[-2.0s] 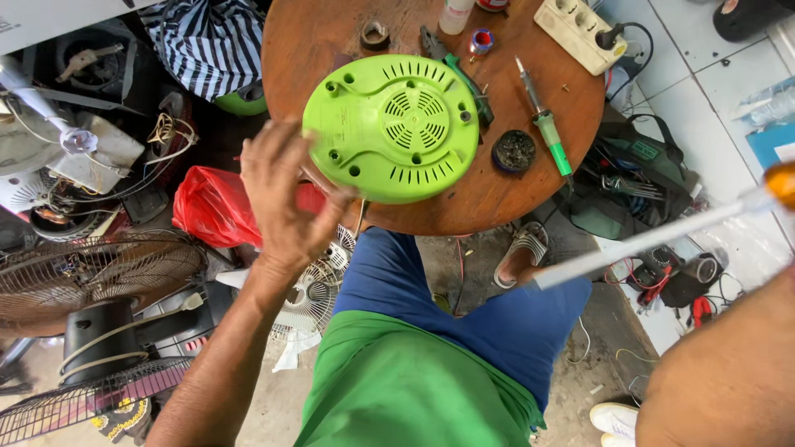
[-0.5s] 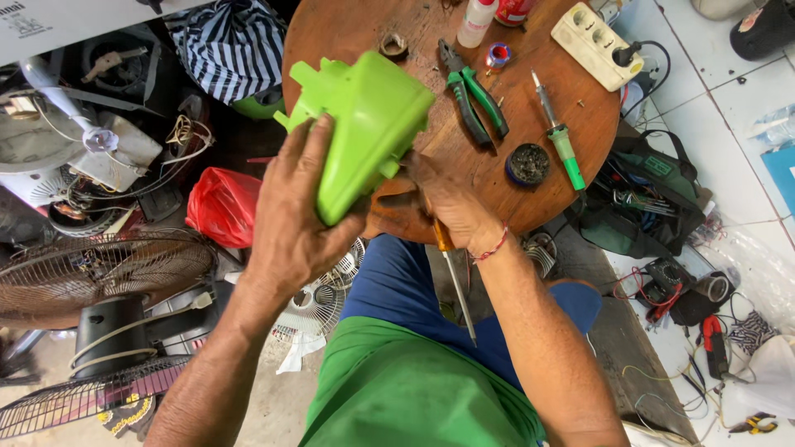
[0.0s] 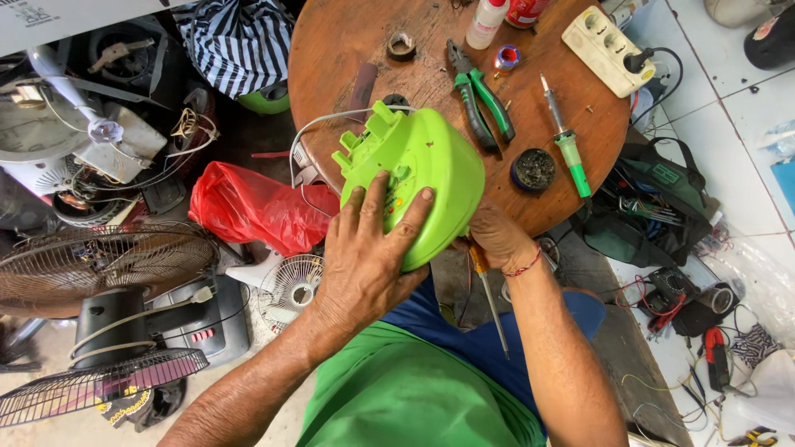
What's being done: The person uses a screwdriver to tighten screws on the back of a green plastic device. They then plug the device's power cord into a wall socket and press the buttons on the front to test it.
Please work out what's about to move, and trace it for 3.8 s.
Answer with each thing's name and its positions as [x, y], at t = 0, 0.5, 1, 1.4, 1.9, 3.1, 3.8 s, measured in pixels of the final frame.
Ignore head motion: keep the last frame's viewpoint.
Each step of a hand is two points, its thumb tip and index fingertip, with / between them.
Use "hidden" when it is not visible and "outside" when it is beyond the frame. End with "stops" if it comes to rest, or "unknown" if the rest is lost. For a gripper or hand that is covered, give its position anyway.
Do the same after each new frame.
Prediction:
green blender base: [412, 180] [436, 207] [434, 185] [437, 170] stops
orange-handled screwdriver: [486, 286] [532, 314] [532, 315] [539, 325] [545, 297] [627, 191] [594, 156]
left hand: [419, 275]/[427, 194] [455, 272]/[485, 252] [450, 260]/[473, 238] [446, 267]/[455, 234] [437, 62]/[440, 68] [401, 75]/[406, 74] [397, 79]/[408, 76]
right hand: [460, 186]/[447, 194] [509, 237]/[493, 215] [475, 223]/[481, 202] [484, 224]/[492, 209] [529, 302]/[523, 275] [758, 233]/[742, 199] [732, 184]/[728, 174]

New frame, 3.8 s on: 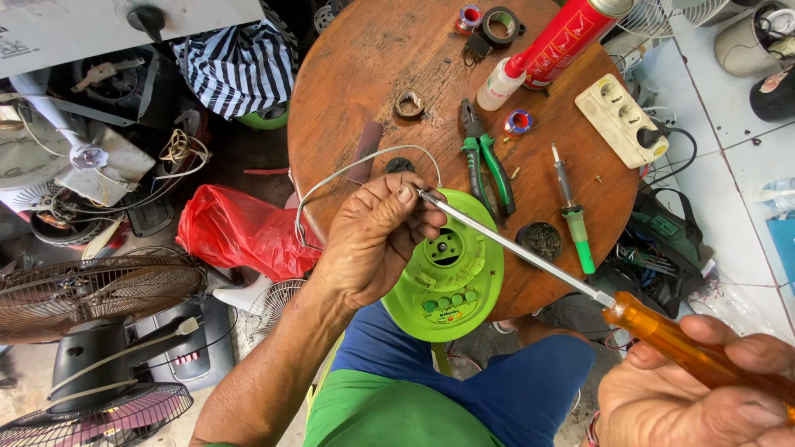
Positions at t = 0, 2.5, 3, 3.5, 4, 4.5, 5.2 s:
green blender base: [445, 267] [397, 260] [384, 252] [337, 227] [352, 227] [359, 230] [363, 229]
orange-handled screwdriver: [615, 305] hidden [638, 321] [636, 334] [599, 346] [554, 359] [539, 350]
small metal screw: [420, 192] hidden [447, 272] [429, 273] [418, 260] [411, 278] [400, 270]
left hand: [410, 192]/[422, 185] [352, 309]/[337, 286] [334, 278]/[325, 266] [278, 250]/[275, 229] [298, 238]/[294, 209] [312, 243]/[298, 204] [318, 243]/[300, 205]

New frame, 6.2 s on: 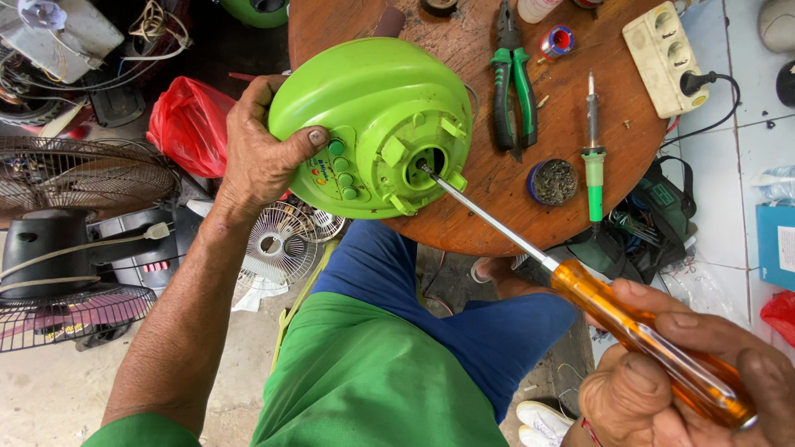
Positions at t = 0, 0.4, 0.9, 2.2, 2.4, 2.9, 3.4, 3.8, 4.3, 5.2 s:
green blender base: [371, 128] [371, 128] [382, 134] [392, 139] [391, 140] [390, 139] [389, 136] [393, 135] [394, 141] [401, 146]
orange-handled screwdriver: [555, 268] [527, 296] [534, 308] [546, 306] [548, 306] [550, 302] [552, 295] [554, 293] [555, 295] [576, 294]
left hand: [322, 132]/[300, 84] [321, 132]/[301, 90] [338, 143]/[308, 90] [354, 150]/[319, 93] [356, 149]/[319, 90] [355, 147]/[317, 89] [354, 144]/[319, 87] [357, 147]/[318, 90] [359, 159]/[316, 100] [363, 177]/[339, 95]
right hand: [714, 355]/[683, 322] [570, 376]/[628, 365] [588, 409]/[621, 384] [587, 398]/[624, 382] [607, 409]/[632, 358] [594, 395]/[631, 371] [612, 386]/[651, 350] [583, 379]/[621, 349] [580, 351]/[603, 317] [593, 315]/[604, 301]

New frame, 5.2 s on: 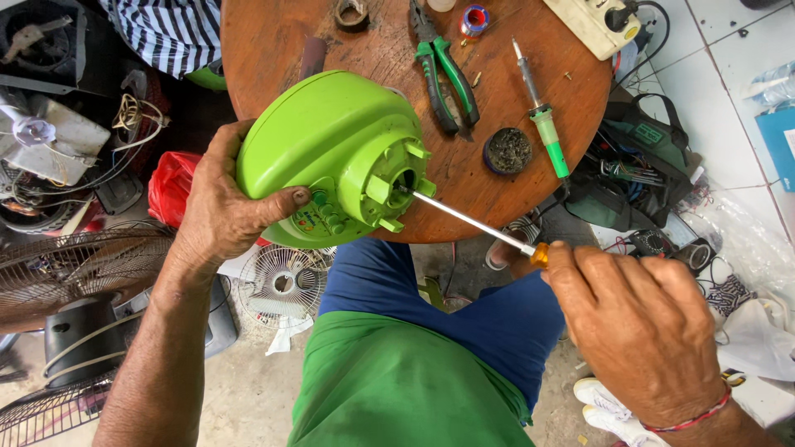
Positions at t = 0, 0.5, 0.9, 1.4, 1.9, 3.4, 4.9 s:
orange-handled screwdriver: [528, 250] [525, 249] [528, 246] [526, 250] [505, 233] [513, 229] [518, 250]
left hand: [301, 194]/[267, 128] [301, 191]/[267, 127] [302, 190]/[269, 125] [301, 189]/[269, 127] [300, 189]/[269, 123] [312, 177]/[286, 74] [321, 178]/[285, 73]
right hand: [548, 265]/[555, 249] [532, 270]/[552, 238] [538, 270]/[550, 230] [537, 282]/[540, 231] [552, 269]/[509, 234] [549, 264]/[511, 236] [529, 279]/[521, 222]

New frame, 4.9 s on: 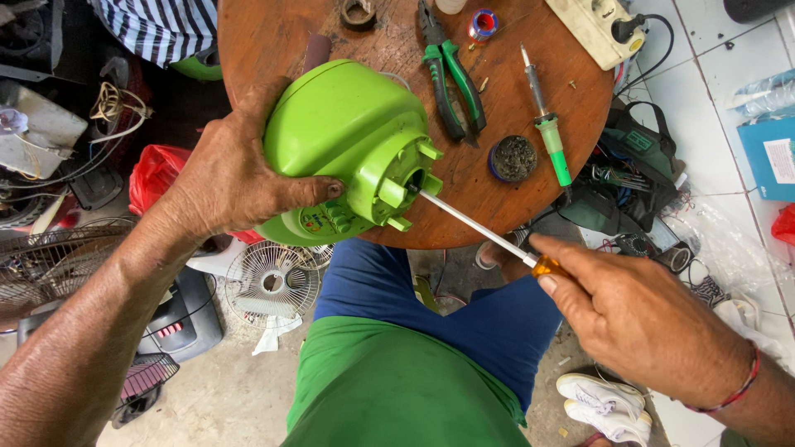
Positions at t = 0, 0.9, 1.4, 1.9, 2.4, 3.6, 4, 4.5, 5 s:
green blender base: [348, 151] [345, 156] [350, 154] [308, 177] [134, 210] [224, 242] [252, 234] [279, 223] [345, 193]
orange-handled screwdriver: [530, 261] [519, 247] [509, 247] [570, 229] [479, 146] [602, 53] [394, 88] [398, 129] [539, 221]
green and black pliers: [448, 71] [448, 71] [448, 71] [448, 71] [448, 71] [537, 17] [409, 68] [440, 58] [440, 58]
left hand: [333, 184]/[296, 71] [332, 186]/[287, 84] [333, 194]/[288, 87] [247, 195]/[248, 151] [53, 272]/[74, 205] [151, 287]/[173, 238] [179, 276]/[197, 228] [208, 258]/[219, 218] [274, 226]/[276, 188]
right hand: [542, 291]/[533, 233] [560, 282]/[534, 243] [545, 286]/[508, 238] [587, 274]/[560, 234] [454, 168]/[460, 156] [545, 73]/[548, 46] [413, 116]/[426, 106] [408, 149]/[412, 140] [520, 225]/[519, 214]

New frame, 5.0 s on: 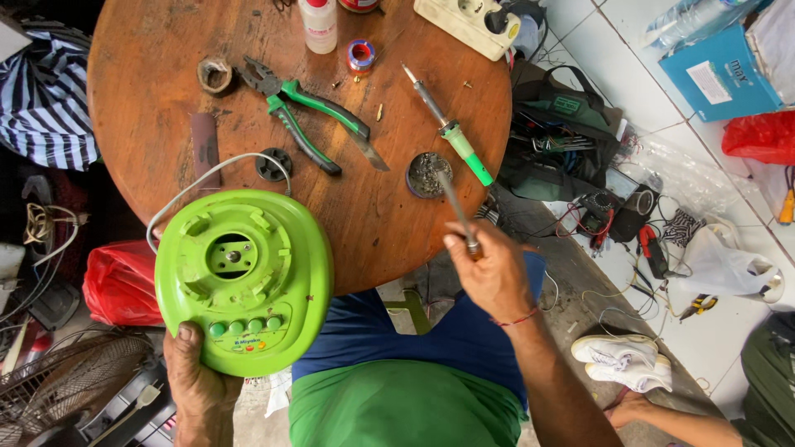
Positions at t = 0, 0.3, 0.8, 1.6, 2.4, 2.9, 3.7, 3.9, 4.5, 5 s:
green blender base: [244, 281] [256, 258] [266, 215] [275, 211] stops
orange-handled screwdriver: [466, 230] [521, 181] [470, 151] [473, 141] [488, 153] [558, 206] [502, 281] [489, 291] [475, 351] [478, 352]
small clear bottle with red cap: [319, 24] [319, 24] [319, 24] [319, 24] [259, 9] stops
small metal screw: hidden hidden hidden hidden [329, 15] hidden hidden hidden [254, 305] [279, 296]
left hand: [190, 330]/[193, 283] [208, 305]/[204, 265] [214, 247]/[193, 242] [331, 47]/[301, 1] [264, 23]/outside [329, 11]/[323, 20] outside [275, 81]/[295, 75] [253, 304]/[242, 292] [274, 292]/[269, 273]
right hand: [448, 240]/[446, 228] [502, 195]/[508, 178] [464, 173]/[473, 160] [466, 167]/[478, 172] [471, 168]/[483, 155] [523, 214]/[520, 193] [491, 341]/[479, 288] [474, 365]/[476, 305] [518, 408]/[546, 375] [548, 401]/[593, 392]

